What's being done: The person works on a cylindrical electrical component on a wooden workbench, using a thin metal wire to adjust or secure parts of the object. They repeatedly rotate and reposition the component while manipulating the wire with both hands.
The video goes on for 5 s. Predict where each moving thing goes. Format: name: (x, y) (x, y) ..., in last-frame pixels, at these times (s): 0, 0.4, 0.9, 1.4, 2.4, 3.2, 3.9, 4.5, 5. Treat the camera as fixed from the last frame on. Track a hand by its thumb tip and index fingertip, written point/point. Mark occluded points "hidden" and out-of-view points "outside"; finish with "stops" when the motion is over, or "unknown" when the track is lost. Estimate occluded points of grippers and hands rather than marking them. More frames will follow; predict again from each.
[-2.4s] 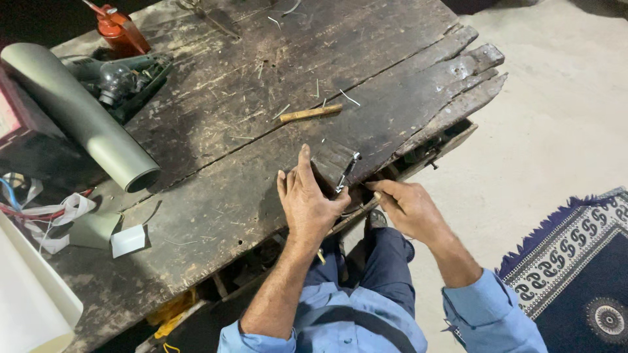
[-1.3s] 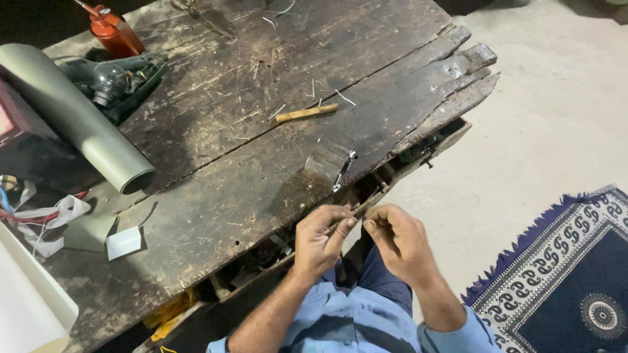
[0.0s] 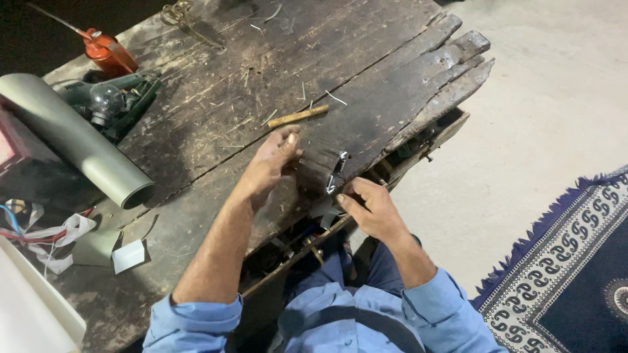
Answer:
thin metal wire: (339, 192) (335, 188) (331, 191) (332, 187) (329, 179) (334, 180) (345, 196) (344, 194) (361, 182)
left hand: (293, 136)/(300, 130) (315, 126)/(331, 134) (290, 126)/(307, 136) (299, 157)/(309, 148) (288, 175)/(300, 162) (301, 160)/(313, 150) (305, 161)/(306, 155) (297, 159)/(304, 152) (296, 169)/(296, 162)
right hand: (341, 200)/(343, 198) (333, 194)/(338, 188) (334, 196)/(338, 193) (334, 196)/(338, 189) (336, 186)/(334, 177) (345, 186)/(340, 174) (350, 201)/(358, 205) (347, 201)/(362, 212) (359, 191)/(373, 199)

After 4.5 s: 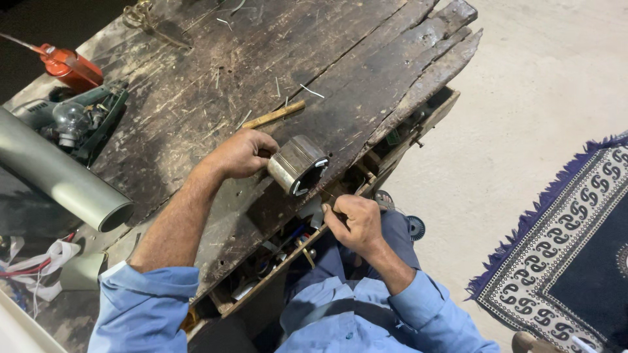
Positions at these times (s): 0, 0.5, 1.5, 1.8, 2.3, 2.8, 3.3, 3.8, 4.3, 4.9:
thin metal wire: (324, 198) (341, 183) (371, 189) (346, 185) (329, 174) (372, 212) (387, 221) (382, 199) (362, 166) (352, 170)
left hand: (272, 164)/(280, 155) (272, 175)/(272, 167) (273, 176)/(280, 155) (271, 176)/(267, 165) (261, 174)/(264, 167) (264, 173)/(271, 142) (264, 174)/(275, 151) (255, 177)/(267, 153) (253, 187)/(254, 158) (247, 187)/(248, 160)
right hand: (325, 206)/(342, 217) (339, 194)/(354, 200) (382, 211)/(389, 210) (347, 204)/(356, 191) (332, 179)/(328, 168) (328, 173)/(323, 163) (330, 182)/(319, 167) (326, 175)/(314, 162) (314, 155)/(304, 141) (315, 161)/(305, 148)

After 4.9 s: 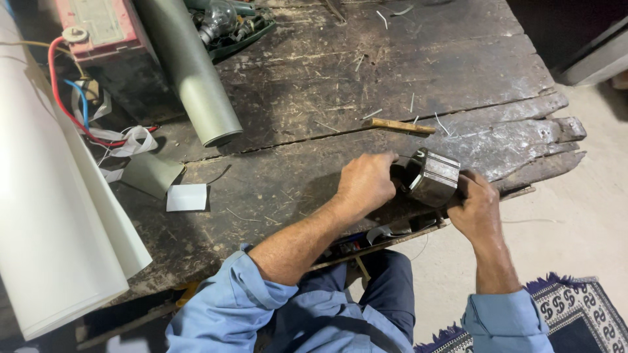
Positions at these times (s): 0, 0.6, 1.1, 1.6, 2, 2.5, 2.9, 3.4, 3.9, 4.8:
cylindrical metal motor stator: (432, 177) (432, 177) (432, 178) (433, 188) (436, 189) stops
thin metal wire: (508, 222) (509, 221) (450, 241) (450, 244) (505, 298) (494, 293) (500, 302) (491, 286) (503, 273) (518, 249)
left hand: (384, 182)/(394, 158) (382, 181)/(385, 165) (386, 181)/(396, 166) (402, 175)/(414, 170) (405, 177)/(416, 173) (404, 178)/(417, 170) (405, 179)/(416, 171) (418, 174)/(421, 169) (429, 176)/(427, 175) (407, 185)/(418, 174)
right hand: (448, 191)/(448, 176) (447, 184)/(449, 172) (454, 200)/(461, 195) (454, 225)/(465, 243) (450, 220)/(455, 207) (444, 219)/(461, 217) (454, 221)/(464, 209) (439, 216)/(458, 218) (444, 213)/(461, 225) (457, 203)/(461, 202)

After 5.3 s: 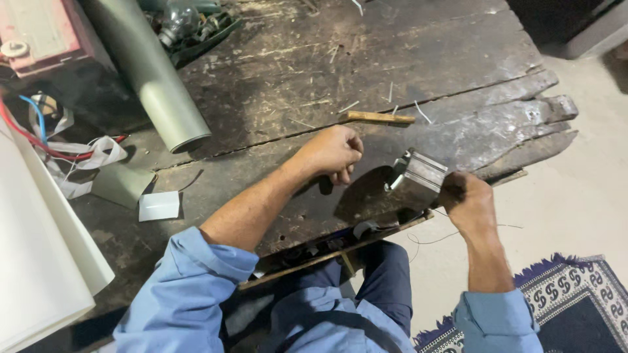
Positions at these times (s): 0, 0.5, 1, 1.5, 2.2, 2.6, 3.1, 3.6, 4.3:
thin metal wire: (442, 237) (429, 230) (431, 230) (498, 224) (447, 231) (462, 262) (476, 254) (441, 237) (420, 250)
left hand: (355, 157)/(361, 156) (365, 168)/(374, 159) (363, 178)/(387, 168) (415, 205)/(424, 144) (430, 212)/(456, 188) (434, 214)/(460, 189) (445, 255)/(452, 243) (421, 243)/(439, 226) (420, 237)/(424, 232)
right hand: (439, 194)/(439, 187) (437, 195)/(437, 177) (438, 193)/(439, 185) (437, 191)/(446, 188) (454, 238)/(457, 247) (489, 283)/(488, 293) (458, 271)/(472, 258) (444, 257)/(447, 239) (421, 269)/(423, 268)

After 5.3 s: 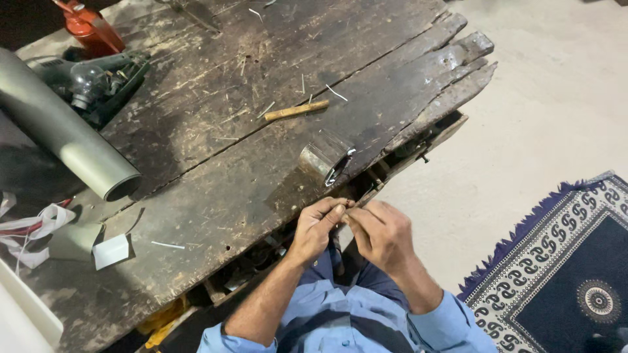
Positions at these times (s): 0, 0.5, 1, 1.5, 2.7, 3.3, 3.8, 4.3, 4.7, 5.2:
thin metal wire: (347, 209) (342, 205) (345, 200) (344, 211) (379, 200) (386, 225) (352, 192) (407, 222) (405, 222) (400, 225)
left hand: (342, 210)/(350, 206) (344, 210)/(350, 206) (345, 208)/(348, 199) (344, 223)/(339, 190) (352, 226)/(363, 205) (370, 220)/(371, 211) (346, 198)/(355, 206) (286, 158)/(282, 142) (326, 126)/(330, 118) (311, 107)/(323, 113)
right hand: (352, 219)/(354, 214) (347, 202)/(351, 197) (349, 202)/(346, 195) (360, 182)/(353, 193) (389, 211)/(387, 205) (397, 240)/(398, 236) (363, 180)/(360, 179) (356, 164)/(360, 166) (348, 167)/(356, 168) (343, 184)/(355, 173)

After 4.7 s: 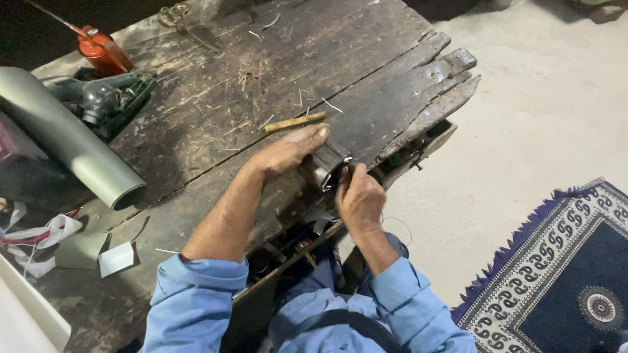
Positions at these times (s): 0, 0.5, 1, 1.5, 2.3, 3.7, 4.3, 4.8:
thin metal wire: (400, 223) (395, 225) (336, 184) (286, 172) (356, 179) (351, 188) (343, 176) (356, 177)
left hand: (323, 134)/(326, 128) (308, 117)/(320, 123) (302, 139)/(302, 125) (297, 135)/(298, 122) (305, 157)/(317, 137) (306, 163)/(304, 157) (302, 163)/(303, 157) (301, 162)/(305, 155)
right hand: (344, 172)/(352, 173) (340, 188)/(351, 177) (341, 188)/(337, 171) (348, 184)/(334, 172) (359, 183)/(364, 173) (358, 199)/(362, 179) (343, 180)/(350, 171) (341, 181)/(358, 176)

